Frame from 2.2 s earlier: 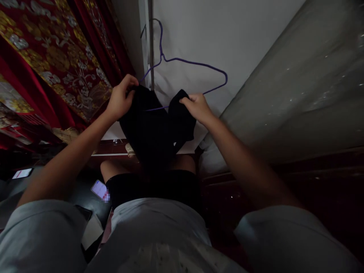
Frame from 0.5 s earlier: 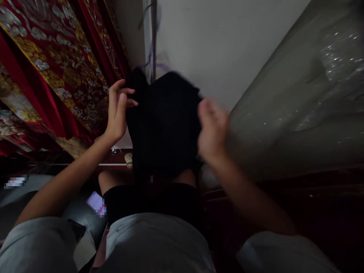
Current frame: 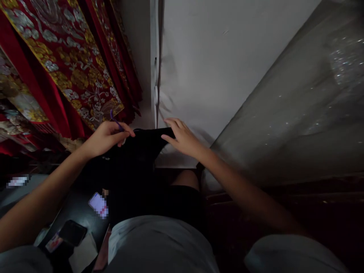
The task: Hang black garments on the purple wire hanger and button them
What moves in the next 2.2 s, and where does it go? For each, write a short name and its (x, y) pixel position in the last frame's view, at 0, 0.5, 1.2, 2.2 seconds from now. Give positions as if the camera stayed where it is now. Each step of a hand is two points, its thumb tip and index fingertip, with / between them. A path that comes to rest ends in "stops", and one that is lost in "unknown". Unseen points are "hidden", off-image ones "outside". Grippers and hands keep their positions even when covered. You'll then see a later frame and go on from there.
black short-sleeved top: (134, 155) (151, 136) (163, 125) (164, 128)
purple wire hanger: (126, 138) (139, 101) (156, 86) (159, 98)
left hand: (133, 134)/(135, 137) (114, 116)/(111, 103) (155, 142)/(154, 137) (163, 165)/(164, 157)

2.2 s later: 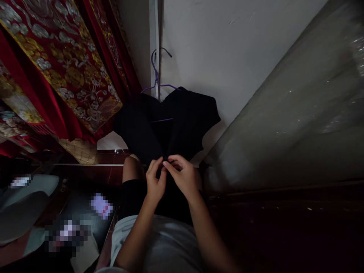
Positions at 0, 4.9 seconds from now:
left hand: (164, 166)/(165, 157) (123, 101)/(124, 99)
right hand: (163, 162)/(165, 160) (200, 104)/(201, 102)

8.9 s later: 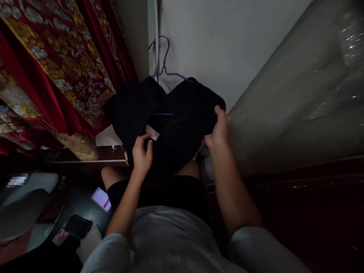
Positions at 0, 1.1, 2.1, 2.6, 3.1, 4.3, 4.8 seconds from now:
black short-sleeved top: (165, 125) (168, 121) (166, 121) (168, 125) (162, 114) (176, 118) (179, 113)
left hand: (151, 140)/(151, 136) (167, 157)/(164, 150) (172, 152)/(171, 152) (174, 94)/(174, 95) unknown

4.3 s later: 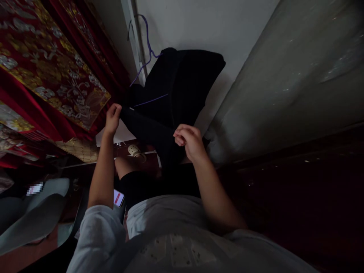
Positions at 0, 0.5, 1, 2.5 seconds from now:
black short-sleeved top: (169, 106) (171, 101) (172, 98) (154, 138)
left hand: (120, 105)/(118, 111) (134, 121)/(136, 122) (143, 134)/(149, 133) (125, 140)/(129, 139)
right hand: (175, 131)/(176, 136) (173, 132)/(174, 137) (171, 133)/(173, 139) (151, 94)/(154, 97)

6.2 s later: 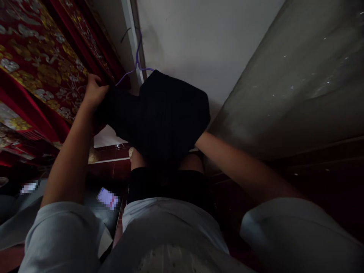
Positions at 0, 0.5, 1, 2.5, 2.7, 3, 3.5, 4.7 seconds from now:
black short-sleeved top: (159, 118) (161, 113) (149, 127) (154, 113) (156, 119) (156, 112) (152, 111) (156, 120)
purple wire hanger: (140, 80) (146, 78) (132, 79) hidden hidden (143, 87) stops
left hand: (108, 85)/(104, 84) (119, 81)/(112, 95) (108, 60)/(129, 71) (149, 130)/(148, 128) (153, 142)/(152, 147) (157, 147)/(144, 140) (159, 151)/(159, 148) (159, 148)/(161, 149)

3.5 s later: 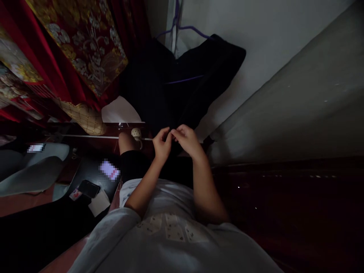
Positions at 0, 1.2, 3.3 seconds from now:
black short-sleeved top: (173, 85) (176, 95) (169, 129)
left hand: (171, 132)/(171, 129) (170, 129)/(172, 131) (160, 116)/(161, 125)
right hand: (171, 130)/(175, 134) (181, 47)/(187, 57) (166, 111)/(166, 109)

